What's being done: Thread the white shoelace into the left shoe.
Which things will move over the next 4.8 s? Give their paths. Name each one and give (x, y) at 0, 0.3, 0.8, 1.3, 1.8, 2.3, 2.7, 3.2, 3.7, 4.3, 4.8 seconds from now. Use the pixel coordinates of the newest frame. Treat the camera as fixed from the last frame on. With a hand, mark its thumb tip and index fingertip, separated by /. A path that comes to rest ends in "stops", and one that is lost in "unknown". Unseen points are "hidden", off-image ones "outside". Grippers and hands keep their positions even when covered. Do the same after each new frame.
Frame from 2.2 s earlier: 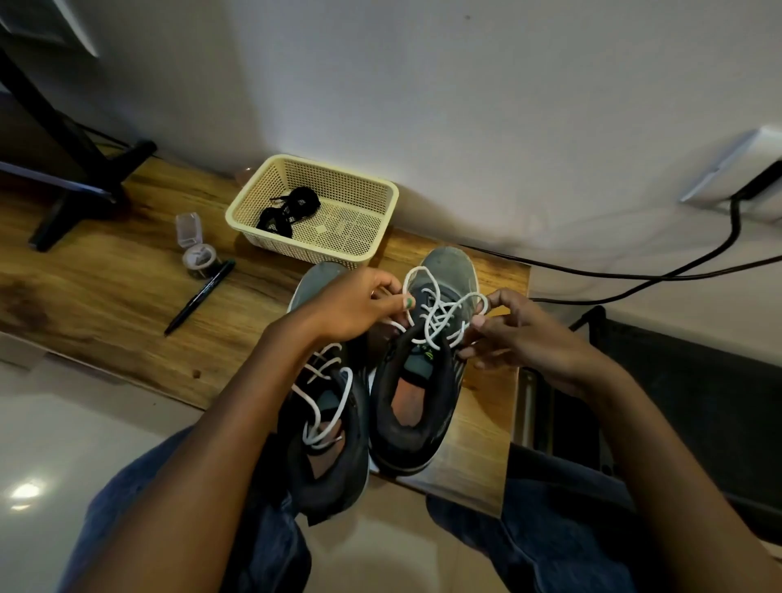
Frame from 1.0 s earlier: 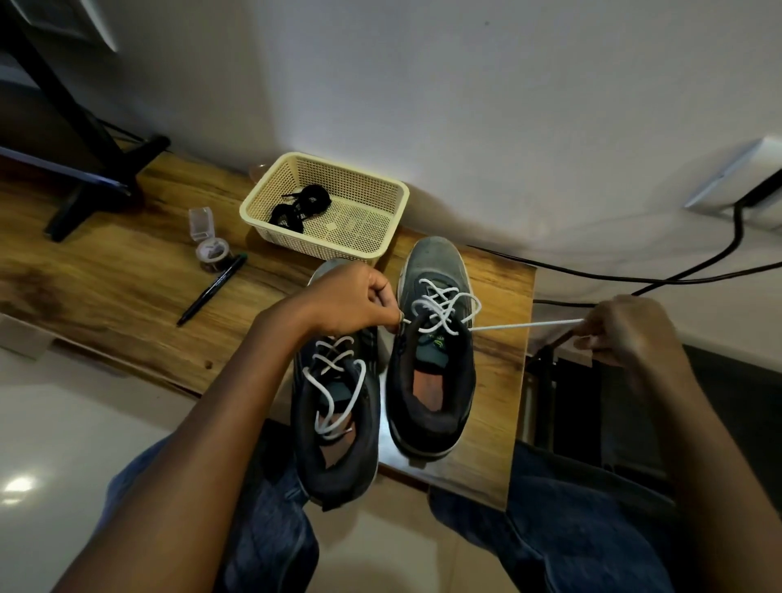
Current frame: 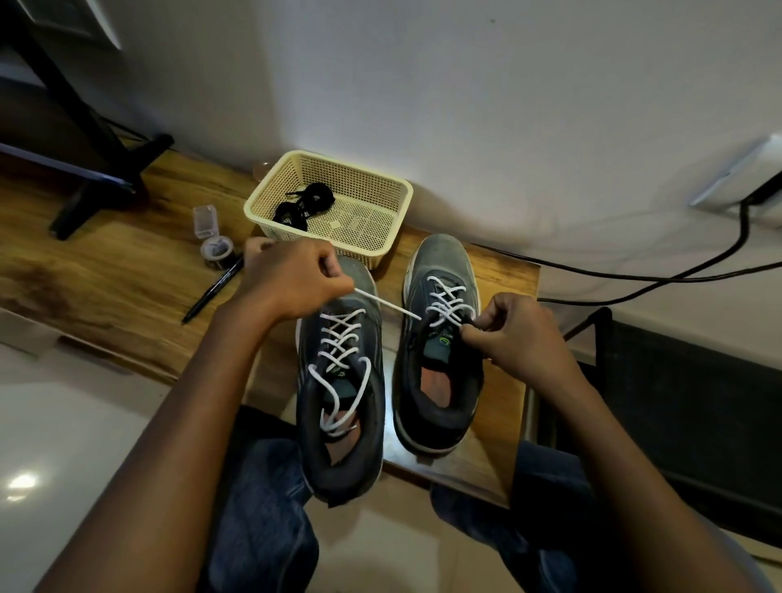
left hand: (356, 275)/(338, 281) (401, 307)/(404, 282) (392, 306)/(384, 310) (416, 307)/(408, 316) (410, 313)/(404, 323) (415, 242)/(411, 250) (456, 232)/(464, 213) (480, 200)/(483, 177) (494, 187)/(511, 179) (488, 183)/(504, 177) (446, 231)/(456, 228)
right hand: (461, 327)/(480, 330) (466, 314)/(469, 332) (486, 328)/(488, 337) (475, 326)/(477, 333) (481, 330)/(485, 337) (521, 273)/(512, 277) (521, 236)/(502, 210) (500, 208)/(494, 197) (490, 214)/(491, 202) (476, 237)/(473, 223) (451, 301)/(459, 304)

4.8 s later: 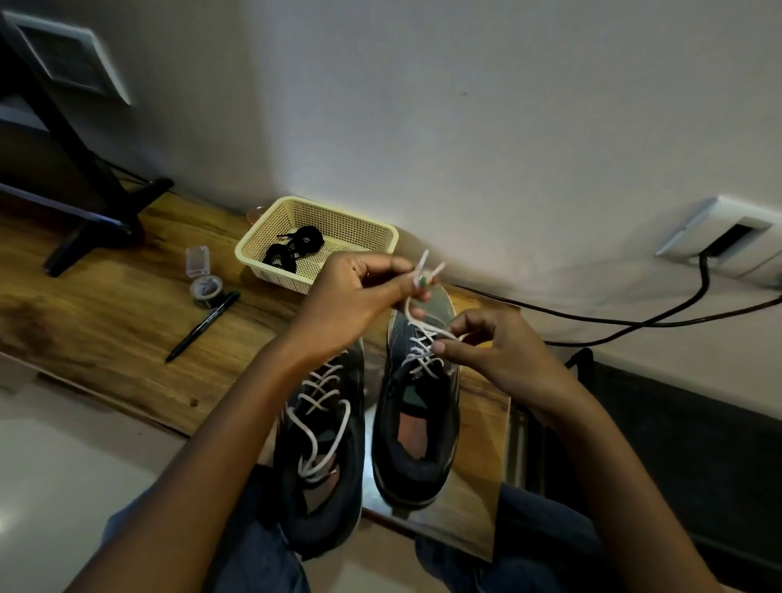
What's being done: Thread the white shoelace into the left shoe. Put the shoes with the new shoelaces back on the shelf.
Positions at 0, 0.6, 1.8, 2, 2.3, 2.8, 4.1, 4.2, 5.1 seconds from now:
gray and black left sneaker: (318, 432) (318, 432) (318, 432) (318, 432) (318, 432) (318, 432) (318, 459) (319, 460) (334, 460)
gray and black right sneaker: (417, 395) (417, 395) (417, 395) (417, 395) (417, 395) (424, 396) (420, 446) (419, 445) (439, 455)
white shoelace: (423, 345) (429, 356) (423, 363) (427, 366) (428, 366) (422, 357) (421, 426) (420, 426) (435, 438)
left hand: (421, 281)/(431, 277) (431, 387)/(419, 363) (413, 388)/(408, 357) (404, 357)/(409, 357) (424, 374)/(410, 358) (414, 376)/(406, 333) (338, 567)/(350, 506) (333, 575)/(352, 512) outside/(364, 542)
right hand: (428, 345)/(436, 348) (428, 400)/(410, 395) (423, 395)/(433, 373) (461, 372)/(462, 362) (441, 405)/(447, 374) (420, 412)/(429, 345) (402, 535)/(406, 485) (405, 535)/(406, 493) outside/(409, 558)

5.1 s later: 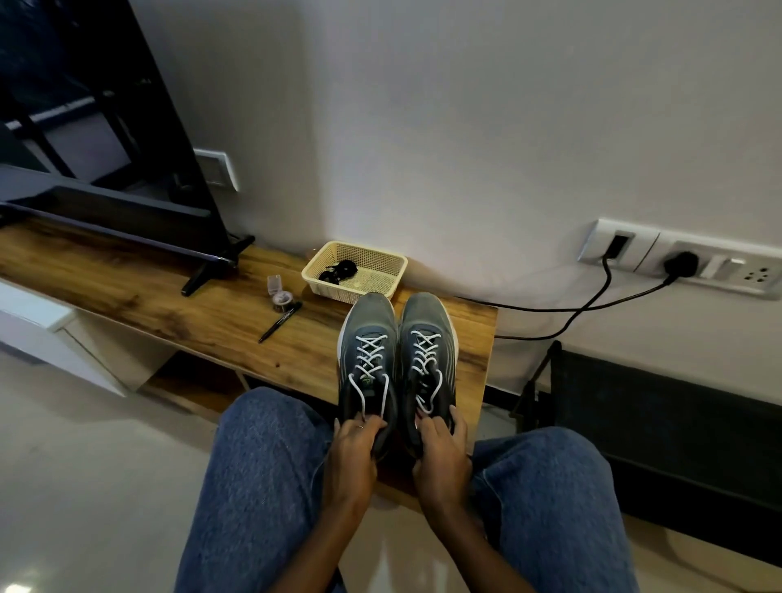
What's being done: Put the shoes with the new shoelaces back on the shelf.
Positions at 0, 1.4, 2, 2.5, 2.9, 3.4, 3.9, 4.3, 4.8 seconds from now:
gray and black left sneaker: (368, 372) (669, 325) (640, 382) (623, 390) (621, 392) (622, 388) (611, 397) stops
gray and black right sneaker: (429, 369) (751, 349) (709, 409) (678, 412) (680, 412) (685, 408) (683, 414) (683, 414) hidden
white shoelace: (425, 356) (751, 339) (711, 398) (683, 400) (684, 398) (692, 398) (687, 396) (687, 396) hidden
left hand: (365, 455)/(386, 422) (635, 436)/(677, 407) (634, 443)/(647, 421) (629, 441)/(644, 426) (632, 442)/(642, 422) (637, 443)/(640, 412) (610, 410)/(611, 376) (501, 347)/(501, 316) (359, 303)/(360, 286)
right hand: (424, 472)/(414, 436) (696, 456)/(700, 442) (695, 491)/(686, 463) (665, 467)/(670, 447) (663, 463)/(673, 448) (671, 457)/(687, 430) (641, 419)/(651, 393) (515, 353)/(518, 327) (375, 331)/(370, 310)

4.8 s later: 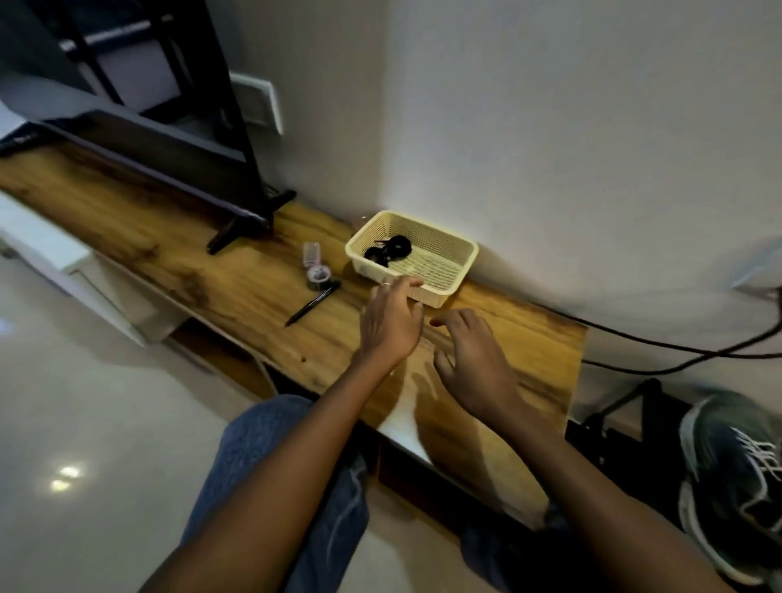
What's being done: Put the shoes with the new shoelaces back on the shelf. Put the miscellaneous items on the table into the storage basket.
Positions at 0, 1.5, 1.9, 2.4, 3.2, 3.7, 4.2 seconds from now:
black marker pen: (313, 303) (323, 319) (360, 267) (382, 271) (406, 232) (405, 250) (388, 254)
small tape roll: (319, 276) (344, 298) (431, 263) (430, 270) (427, 282) stops
left hand: (419, 301)/(422, 278) (312, 325)/(312, 315) (344, 289)/(348, 283) (361, 283)/(364, 275) (379, 256)/(355, 221) (411, 280)/(384, 254) (399, 275)/(372, 257)
right hand: (438, 346)/(433, 315) (345, 307)/(348, 296) (427, 267)/(431, 267) (426, 265)/(433, 285) (437, 256)/(434, 248) (438, 271)/(433, 273) (418, 236)/(410, 236)

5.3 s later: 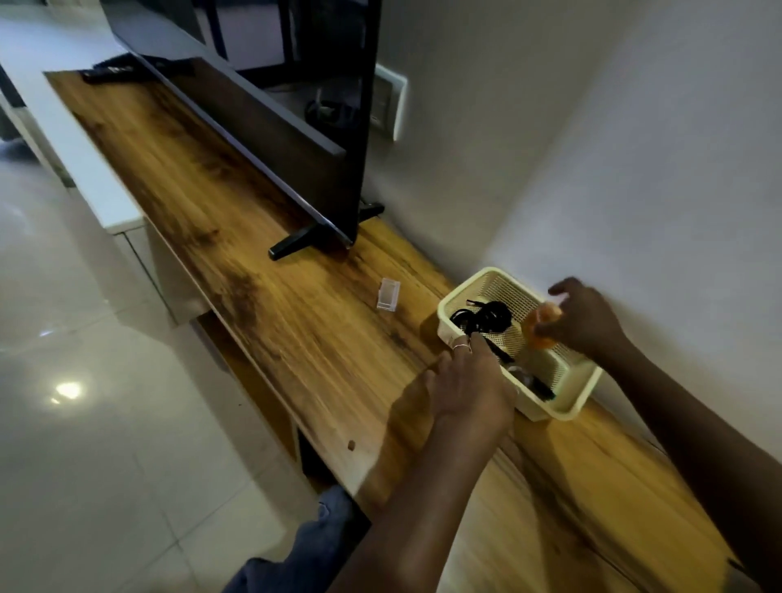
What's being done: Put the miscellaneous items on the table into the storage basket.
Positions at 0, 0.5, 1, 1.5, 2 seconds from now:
small clear plastic box: (389, 295) (389, 295) (403, 289) (419, 282) (511, 340)
small orange container: (542, 325) (541, 357) (542, 353) (542, 353) hidden
left hand: (514, 378)/(480, 323) (518, 382)/(483, 326) (407, 368)/(376, 319) (434, 370)/(406, 317) (496, 403)/(488, 332)
right hand: (530, 332)/(549, 295) (523, 322)/(541, 302) (368, 300)/(373, 284) (401, 289)/(402, 265) (506, 353)/(499, 319)

